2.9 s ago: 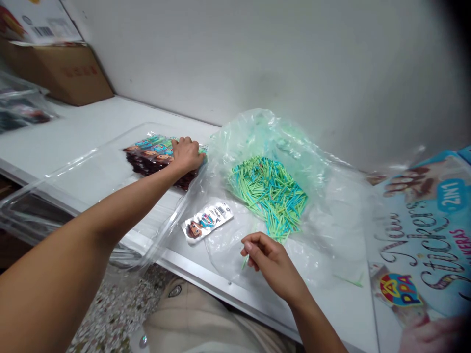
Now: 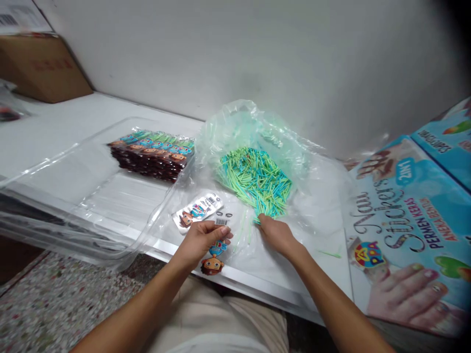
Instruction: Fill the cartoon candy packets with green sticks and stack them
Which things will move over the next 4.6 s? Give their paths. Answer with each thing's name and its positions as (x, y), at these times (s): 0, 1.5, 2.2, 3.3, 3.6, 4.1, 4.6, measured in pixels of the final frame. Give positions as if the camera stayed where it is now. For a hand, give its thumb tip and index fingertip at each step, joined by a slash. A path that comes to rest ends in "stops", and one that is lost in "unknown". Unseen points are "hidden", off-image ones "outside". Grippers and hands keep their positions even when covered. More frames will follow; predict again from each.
cartoon candy packet: (217, 247) (215, 229) (219, 233) stops
bunch of green and blue sticks: (258, 220) (256, 217) (257, 229) (266, 230) (267, 234) (264, 245) (262, 247)
left hand: (231, 229)/(230, 233) (227, 213)/(224, 201) (218, 209)/(231, 201) (232, 203)/(247, 200) (244, 211)/(252, 211) (253, 238)/(253, 240) (259, 244)/(257, 244)
right hand: (263, 225)/(263, 224) (260, 225)/(256, 225) (261, 219)/(253, 227) (259, 228)/(252, 237) (259, 233)/(248, 240) (257, 245)/(254, 259) (256, 250)/(253, 264)

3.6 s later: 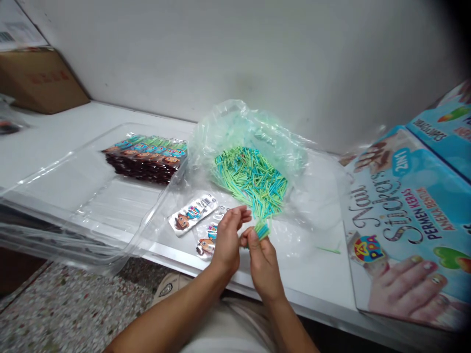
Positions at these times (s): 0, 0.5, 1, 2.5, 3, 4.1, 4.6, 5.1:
bunch of green and blue sticks: (258, 232) (255, 243) (254, 246) (258, 252) (256, 253) (264, 244) (276, 246) (264, 232)
left hand: (235, 210)/(244, 211) (245, 237)/(245, 239) (250, 243)/(249, 243) (260, 251)/(264, 250) (258, 251)/(257, 254) (262, 240)/(267, 245) (275, 206)/(273, 198) unknown
right hand: (249, 232)/(240, 240) (249, 244)/(246, 258) (248, 249)/(246, 263) (251, 255)/(252, 275) (249, 259)/(251, 278) (265, 249)/(257, 245) (274, 252)/(271, 265) (253, 263)/(244, 266)

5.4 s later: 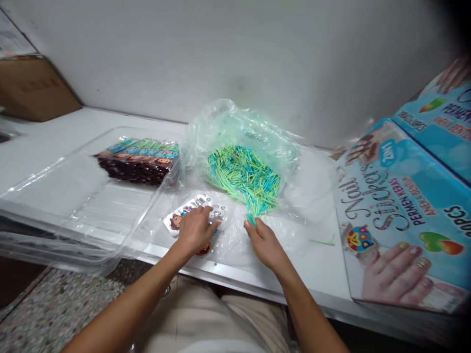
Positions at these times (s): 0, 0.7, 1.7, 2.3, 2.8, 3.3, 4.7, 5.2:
cartoon candy packet: (210, 233) (213, 242) (226, 238) (222, 247) (217, 228) (219, 223) (122, 129) (141, 143)
bunch of green and blue sticks: (252, 220) (237, 217) (237, 234) (225, 243) (218, 224) (220, 217) (126, 124) (145, 139)
left hand: (217, 219)/(212, 211) (229, 225)/(230, 230) (230, 235)/(230, 236) (235, 229)/(238, 231) (219, 204)/(222, 208) (219, 209)/(222, 207) (134, 127)/(124, 118) (149, 142)/(141, 132)
right hand: (246, 221)/(249, 231) (233, 221)/(233, 227) (240, 244)/(233, 227) (218, 222)/(218, 196) (219, 233)/(217, 232) (219, 229)/(222, 233) (127, 230)/(124, 211) (149, 210)/(153, 211)

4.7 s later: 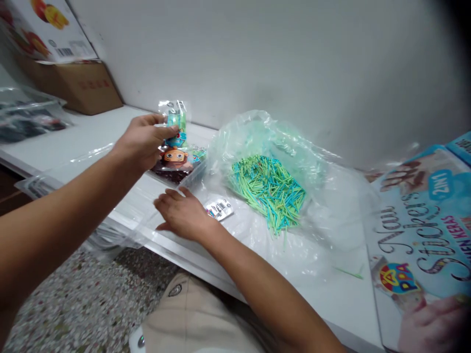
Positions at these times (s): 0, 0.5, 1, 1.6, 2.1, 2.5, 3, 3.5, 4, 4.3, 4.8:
cartoon candy packet: (174, 132) (179, 145) (197, 157) (199, 158) hidden hidden hidden hidden hidden hidden hidden
bunch of green and blue sticks: (175, 127) (181, 141) hidden hidden hidden hidden hidden hidden hidden hidden hidden
cartoon candy packet: hidden hidden hidden hidden (208, 216) (209, 216) (222, 211) (232, 245) (217, 239) (225, 247) (225, 253)
left hand: (181, 131)/(174, 122) (185, 144)/(179, 134) (200, 156)/(201, 151) (197, 150)/(200, 146) (174, 179)/(166, 182) (180, 172)/(173, 177) (206, 233)/(217, 218) (247, 233)/(243, 236) (228, 222)/(230, 223) (238, 230)/(234, 233) (241, 236)/(236, 245)
right hand: (157, 224)/(157, 206) (178, 209)/(181, 209) (179, 209)/(180, 209) (213, 212)/(208, 199) (225, 214)/(222, 218) (225, 207)/(234, 207) (238, 203)/(237, 206) (251, 225)/(252, 232) (247, 211)/(247, 210) (284, 217)/(284, 220) (280, 221)/(281, 221)

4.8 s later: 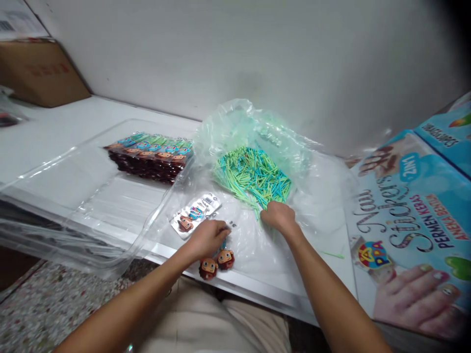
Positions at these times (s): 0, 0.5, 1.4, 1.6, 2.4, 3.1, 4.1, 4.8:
cartoon candy packet: (211, 252) (216, 241) stops
bunch of green and blue sticks: (263, 214) (268, 207) (271, 215) (267, 225) (263, 240) (266, 246) (265, 248) (259, 247)
left hand: (229, 231)/(225, 241) (239, 192)/(235, 186) (257, 202)/(262, 207) (265, 220)/(263, 230) (259, 239)/(256, 238) (267, 240)/(263, 242) (268, 250)/(270, 247) (262, 250)/(272, 250)
right hand: (267, 212)/(269, 212) (274, 205)/(274, 206) (264, 217)/(256, 224) (261, 228)/(256, 241) (255, 245)/(253, 258) (258, 248)/(256, 265) (259, 254)/(256, 271) (256, 254)/(255, 265)

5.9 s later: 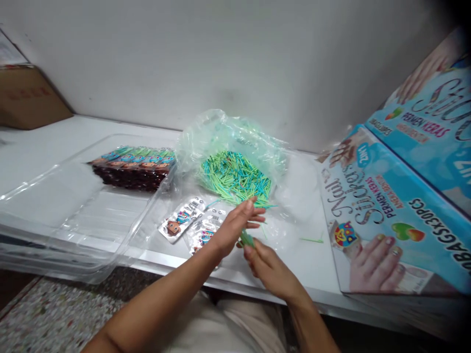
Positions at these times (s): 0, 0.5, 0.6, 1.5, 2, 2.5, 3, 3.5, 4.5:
cartoon candy packet: (205, 234) (205, 234) (205, 234) (202, 238) (206, 242) (212, 227) (211, 230) (214, 234) hidden
bunch of green and blue sticks: (247, 239) (238, 236) (236, 235) (227, 208) (233, 213) (228, 225) (229, 228) (228, 232) hidden
left hand: (250, 201)/(255, 197) (249, 237)/(258, 227) (229, 223)/(240, 219) (204, 208)/(203, 203) (224, 227)/(222, 233) (220, 227)/(215, 233) (221, 229)/(215, 234) (220, 231)/(220, 234) unknown
right hand: (248, 247)/(249, 257) (232, 263)/(223, 270) (232, 240)/(230, 244) (222, 210)/(230, 216) (227, 217)/(225, 224) (227, 235)/(218, 230) (230, 241)/(220, 224) (231, 243)/(222, 228) (211, 210)/(211, 192)

